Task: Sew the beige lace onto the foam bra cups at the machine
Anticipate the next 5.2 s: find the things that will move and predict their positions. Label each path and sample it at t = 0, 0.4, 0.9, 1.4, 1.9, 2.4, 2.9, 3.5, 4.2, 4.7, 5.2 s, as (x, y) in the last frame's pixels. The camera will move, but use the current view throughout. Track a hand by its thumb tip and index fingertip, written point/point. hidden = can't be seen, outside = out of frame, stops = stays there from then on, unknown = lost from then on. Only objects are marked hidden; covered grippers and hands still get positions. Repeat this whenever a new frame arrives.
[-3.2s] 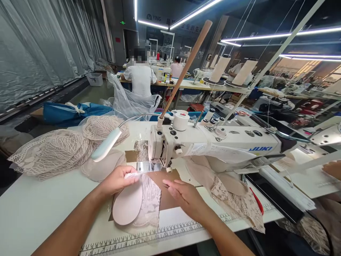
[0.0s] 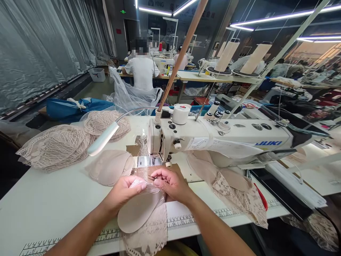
beige foam bra cup with lace: (143, 216) (144, 213) (143, 211) (143, 215) (144, 214) (164, 217) (160, 215) (160, 210) stops
beige foam bra cup with lace: (110, 167) (110, 167) (110, 167) (110, 167) (110, 167) (116, 195) (117, 208) (121, 200) (121, 199) (117, 195) (119, 190)
black thread snips: (156, 178) (155, 184) (155, 181) (152, 185) (158, 182) (164, 182) (148, 176) (151, 178) (152, 179) (148, 177) (147, 178)
left hand: (148, 184)/(141, 193) (148, 185)/(144, 193) (144, 183)/(143, 189) (147, 188)/(136, 197) (136, 177)/(135, 173) (134, 168)/(128, 174) (141, 180)/(139, 179) (144, 181)/(140, 188) (128, 188)/(126, 190) (137, 182)/(135, 184) (139, 178)/(136, 184)
right hand: (155, 181)/(151, 177) (149, 187)/(146, 184) (150, 184)/(149, 181) (146, 188)/(143, 187) (149, 187)/(147, 178) (160, 188)/(156, 186) (143, 180)/(143, 184) (146, 182)/(143, 177) (146, 183)/(147, 186) (142, 180)/(139, 180) (141, 181)/(139, 176)

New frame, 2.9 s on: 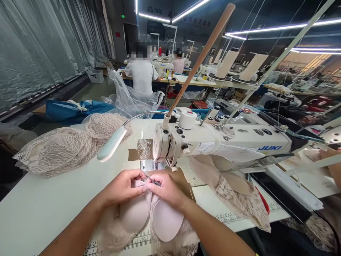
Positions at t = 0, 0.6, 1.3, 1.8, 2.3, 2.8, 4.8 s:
beige foam bra cup with lace: (129, 217) (135, 204) (134, 203) (130, 199) (133, 193) (134, 196) hidden
black thread snips: (153, 181) (156, 182) (157, 183) (153, 181) (152, 182) (153, 176) (221, 182)
left hand: (146, 186)/(144, 184) (150, 186)/(145, 194) (133, 194)/(131, 196) (143, 187)/(140, 189) (145, 183)/(141, 189) (145, 182)/(142, 189) (141, 197)/(142, 184)
right hand: (148, 185)/(148, 189) (151, 187)/(148, 183) (151, 188)/(152, 191) (147, 185)/(145, 185) (147, 186)/(145, 181) (153, 181)/(153, 177) (222, 185)/(219, 184)

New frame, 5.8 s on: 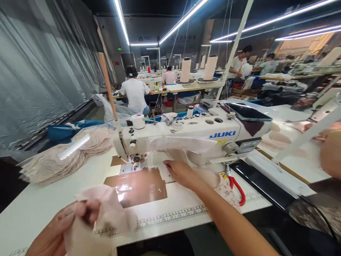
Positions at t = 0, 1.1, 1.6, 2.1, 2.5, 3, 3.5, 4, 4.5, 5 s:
black thread snips: (168, 169) (180, 180) stops
beige foam bra cup with lace: (83, 238) (93, 246) (133, 236) (119, 227) (109, 220) (121, 246) (129, 217) (112, 229) (105, 228) outside
beige foam bra cup with lace: (109, 206) (96, 193) (103, 194) (62, 197) stops
left hand: (83, 205)/(89, 205) (106, 217)/(113, 224) (107, 206)/(113, 195) (94, 235)/(103, 202) (86, 227)/(93, 221) (113, 254)/(132, 210) (125, 208)/(132, 218) (109, 209)/(114, 225) (102, 241)/(118, 213) outside/(93, 226)
right hand: (166, 166)/(162, 164) (139, 205)/(136, 191) (146, 212)/(146, 199) unknown

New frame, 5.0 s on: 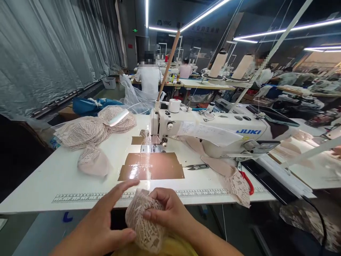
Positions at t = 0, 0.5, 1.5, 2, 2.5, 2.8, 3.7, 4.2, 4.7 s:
beige foam bra cup with lace: (145, 222) (147, 190) (154, 176) (150, 177) (119, 151) (138, 153) (140, 156) (139, 153) (138, 151)
left hand: (127, 220)/(132, 185) (146, 185)/(146, 183) (135, 177)/(143, 162) (152, 167)/(148, 176) (124, 147)/(122, 149) (155, 158)/(154, 165) (152, 152)/(150, 159) (151, 151)/(150, 156) (150, 154)/(152, 148)
right hand: (145, 216)/(151, 209) (151, 180)/(155, 185) (153, 168)/(156, 176) (151, 165)/(156, 171) (164, 159)/(164, 161) (163, 157)/(158, 158) (161, 158)/(153, 152) stops

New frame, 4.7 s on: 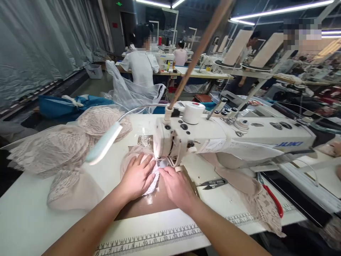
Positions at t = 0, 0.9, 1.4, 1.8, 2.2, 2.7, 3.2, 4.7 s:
beige foam bra cup with lace: (139, 169) (119, 189) (119, 189) (93, 195) (67, 198) stops
beige foam bra cup with lace: (74, 190) (122, 247) (155, 229) (152, 232) (150, 236) (158, 248) (155, 223) (155, 222)
left hand: (154, 173)/(156, 162) (120, 250)/outside (151, 207)/(146, 225) (102, 206)/(106, 191) (134, 238)/(146, 221) outside/(152, 199) (141, 232)/(140, 229) (143, 217)/(156, 202)
right hand: (168, 178)/(159, 169) outside/(130, 200) (165, 216)/(166, 225) unknown

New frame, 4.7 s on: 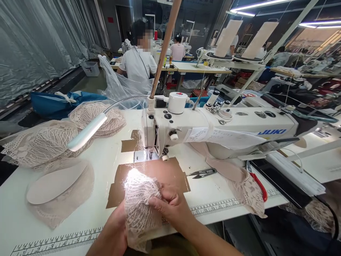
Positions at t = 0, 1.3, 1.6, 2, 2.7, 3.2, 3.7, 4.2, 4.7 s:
beige foam bra cup with lace: (142, 206) (135, 226) (139, 224) (141, 226) (130, 169) (129, 169) (132, 163) (130, 160) (137, 193)
left hand: (128, 200)/(145, 189) (140, 203)/(136, 210) (143, 197)/(138, 208) (140, 195)/(133, 206) (145, 169)/(147, 176) (150, 169)/(152, 171) (149, 164)/(146, 172) (144, 160)/(146, 162) (134, 191)/(145, 195)
right hand: (149, 200)/(172, 207) (145, 197)/(148, 204) (143, 197)/(143, 193) (145, 201)/(146, 196) (164, 172)/(156, 175) (158, 171)/(152, 170) (158, 168)/(151, 161) (162, 172)/(151, 165) (159, 172)/(151, 171)

